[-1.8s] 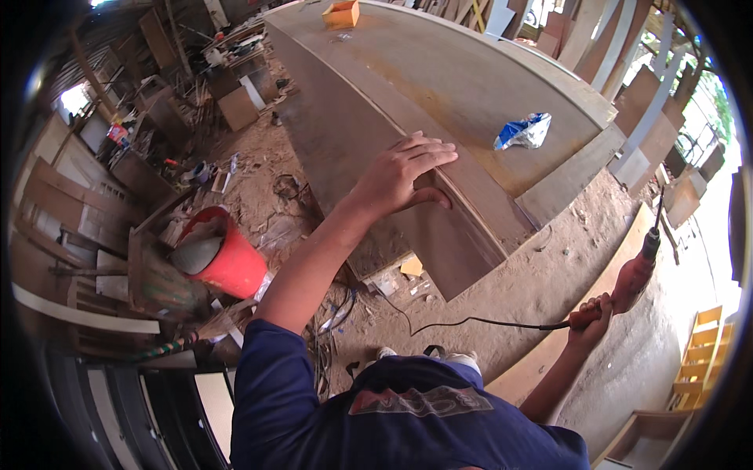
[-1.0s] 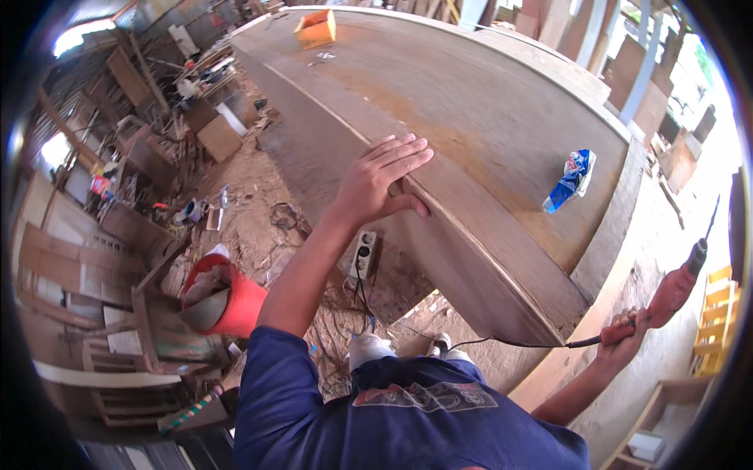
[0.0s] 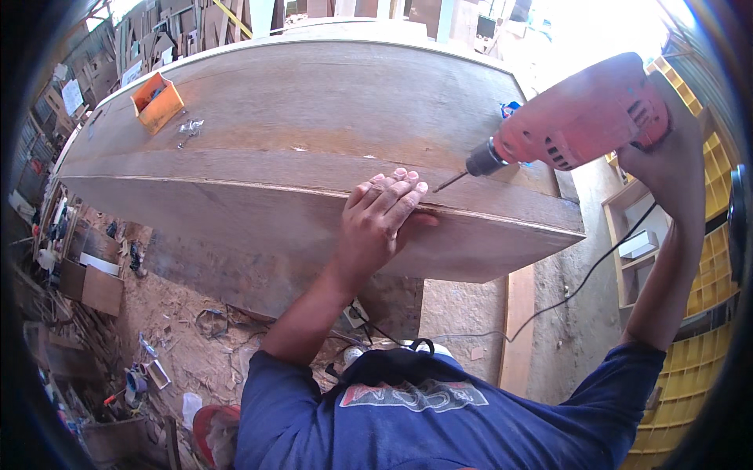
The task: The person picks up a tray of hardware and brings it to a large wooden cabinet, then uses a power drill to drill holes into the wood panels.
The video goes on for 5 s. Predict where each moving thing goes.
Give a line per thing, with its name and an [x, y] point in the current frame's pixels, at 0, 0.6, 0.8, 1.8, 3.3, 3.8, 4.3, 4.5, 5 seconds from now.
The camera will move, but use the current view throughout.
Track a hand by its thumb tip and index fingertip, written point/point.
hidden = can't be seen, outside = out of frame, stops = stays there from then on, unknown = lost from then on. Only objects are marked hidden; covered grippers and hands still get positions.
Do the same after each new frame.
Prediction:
red corded power drill: [576, 117] [551, 94] [543, 85] [528, 75] hidden [656, 178] [600, 141] [599, 135] [624, 153]
small dark screw: hidden hidden hidden [185, 139] [185, 139] [173, 144] [198, 122] [312, 153] [435, 176]
left hand: [426, 216]/[423, 187] [431, 219]/[428, 191] [432, 218]/[427, 191] [432, 220]/[419, 187] [417, 214]/[425, 197] [174, 139]/[168, 138] [200, 126]/[197, 126] [319, 156]/[321, 149] [423, 183]/[418, 172]
right hand: [625, 138]/[632, 89] [619, 105]/[612, 38] [616, 91]/[605, 23] [594, 77]/[569, 2] unknown

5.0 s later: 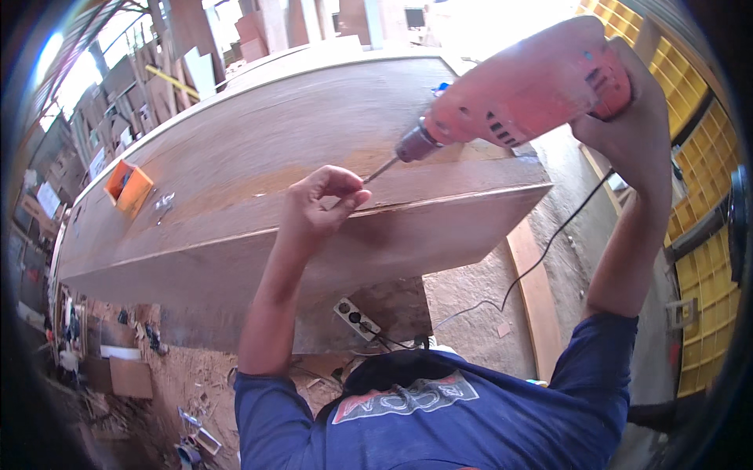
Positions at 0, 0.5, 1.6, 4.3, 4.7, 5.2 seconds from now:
red corded power drill: [529, 89] [491, 77] [391, 64] hidden [191, 131] [173, 135]
left hand: [364, 193]/[356, 185] [370, 198]/[364, 191] [374, 199]/[376, 187] [194, 260]/[181, 237] stops
right hand: [572, 111]/[582, 67] [546, 79]/[547, 33] [462, 54]/[431, 16] unknown

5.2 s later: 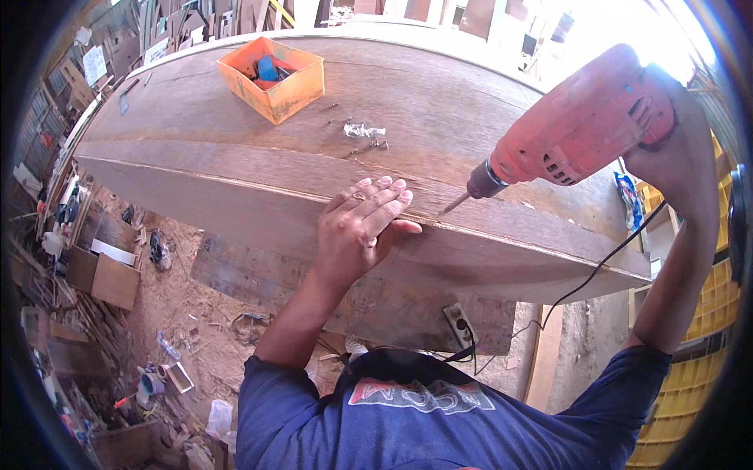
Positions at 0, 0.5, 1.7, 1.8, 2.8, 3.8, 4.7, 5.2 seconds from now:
red corded power drill: [576, 121] [575, 116] [539, 84] [540, 85] [597, 97] [564, 86] [562, 88] [555, 82]
small dark screw: [352, 153] [352, 153] [352, 153] [352, 153] [438, 202] [437, 211] [438, 214] [438, 219]
left hand: [412, 224]/[408, 198] [414, 223]/[409, 198] [397, 186]/[390, 181] [389, 173]/[381, 170] [432, 207]/[438, 196] [438, 217]/[440, 190] [435, 214]/[447, 187] [432, 213]/[443, 189]
right hand: [625, 134]/[633, 88] [624, 120]/[619, 66] [599, 109]/[574, 22] [593, 106]/[570, 27] [641, 120]/[627, 51] [623, 119]/[592, 62] [614, 121]/[583, 45] [608, 113]/[582, 29]

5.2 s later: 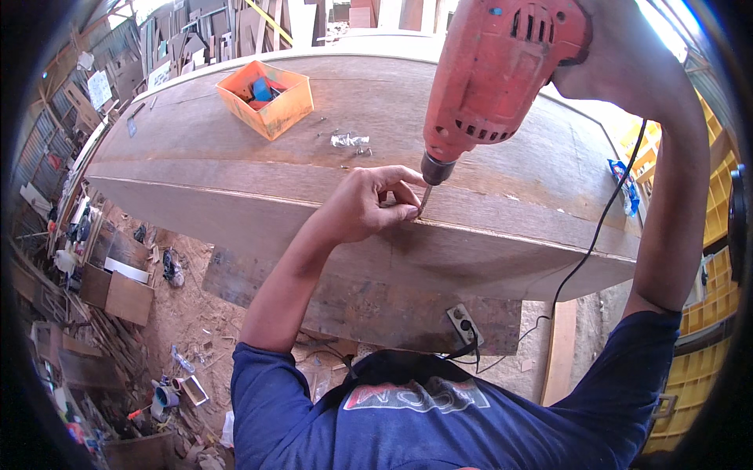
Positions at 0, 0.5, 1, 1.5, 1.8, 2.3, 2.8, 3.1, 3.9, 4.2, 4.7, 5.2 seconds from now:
red corded power drill: [494, 68] [492, 70] [491, 71] [491, 74] [496, 75] [652, 205] [638, 297] [644, 303] [585, 337] [561, 341] [561, 338] [532, 336]
small dark screw: hidden hidden hidden hidden hidden hidden hidden hidden [330, 134] [321, 137] [305, 144] [426, 236]
left hand: [410, 211]/[419, 188] [424, 122]/[437, 96] [506, 40]/[499, 61] [504, 59]/[496, 72] [476, 125]/[465, 101] [398, 233]/[396, 176] [394, 228]/[381, 176] [339, 220]/[329, 197] [325, 135]/[331, 128] [315, 131]/[325, 130] [302, 142]/[304, 140] [421, 244]/[427, 229]
right hand: [553, 86]/[513, 11] [550, 88]/[513, 18] [528, 62]/[513, 5] [529, 71]/[514, 30] [541, 72]/[527, 32] [661, 232]/[679, 215] [621, 307]/[624, 308] [626, 308]/[621, 314] [556, 347]/[555, 350] [527, 354]/[535, 351] [528, 353]/[534, 347] [503, 353]/[523, 341]

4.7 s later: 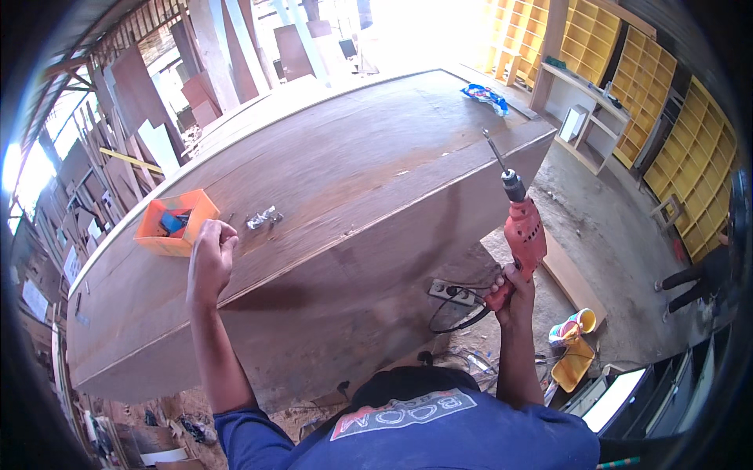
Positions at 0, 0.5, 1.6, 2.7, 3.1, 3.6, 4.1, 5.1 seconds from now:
red corded power drill: [525, 237] [501, 253] [452, 236] [408, 311] [414, 305] [416, 294] [408, 287] [333, 262]
small dark screw: [234, 237] [362, 241] [220, 254] hidden hidden hidden [218, 281] hidden
left hand: [231, 237]/[231, 235] [362, 248]/[359, 235] [217, 267]/[215, 265] [168, 300]/[164, 299] [171, 293]/[170, 294] [100, 221]/[105, 215] [218, 286]/[215, 279] [177, 295]/[178, 298]
right hand: [509, 267]/[512, 260] [490, 281]/[499, 262] [452, 270]/[462, 247] [390, 338]/[412, 326] [395, 337]/[415, 321] [397, 329]/[413, 310] [400, 321]/[424, 290] [361, 283]/[370, 254]

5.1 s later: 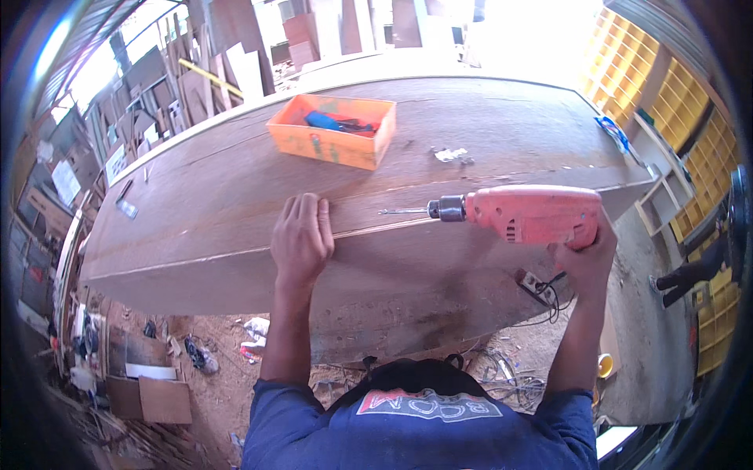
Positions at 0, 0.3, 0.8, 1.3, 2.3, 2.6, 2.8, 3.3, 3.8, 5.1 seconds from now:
red corded power drill: [532, 214] [497, 168] [485, 154] [429, 103] [408, 118] [408, 117] [409, 135] [400, 118] [358, 93] [342, 88]
left hand: [322, 201]/[318, 206] [321, 195]/[316, 200] [322, 196]/[317, 200] [316, 189]/[314, 193] [367, 114]/[377, 110] [366, 106]/[377, 97] [374, 113]/[384, 113] [359, 105]/[376, 104] [315, 109]/[332, 101] [310, 121]/[344, 115]
right hand: [554, 238]/[569, 215] [528, 184]/[542, 159] [521, 166]/[531, 137] [482, 116]/[463, 56] [542, 278]/[538, 245] [583, 289]/[591, 292] [572, 322]/[577, 323] [543, 335]/[540, 345] [570, 152]/[598, 67] [403, 74]/[371, 28]

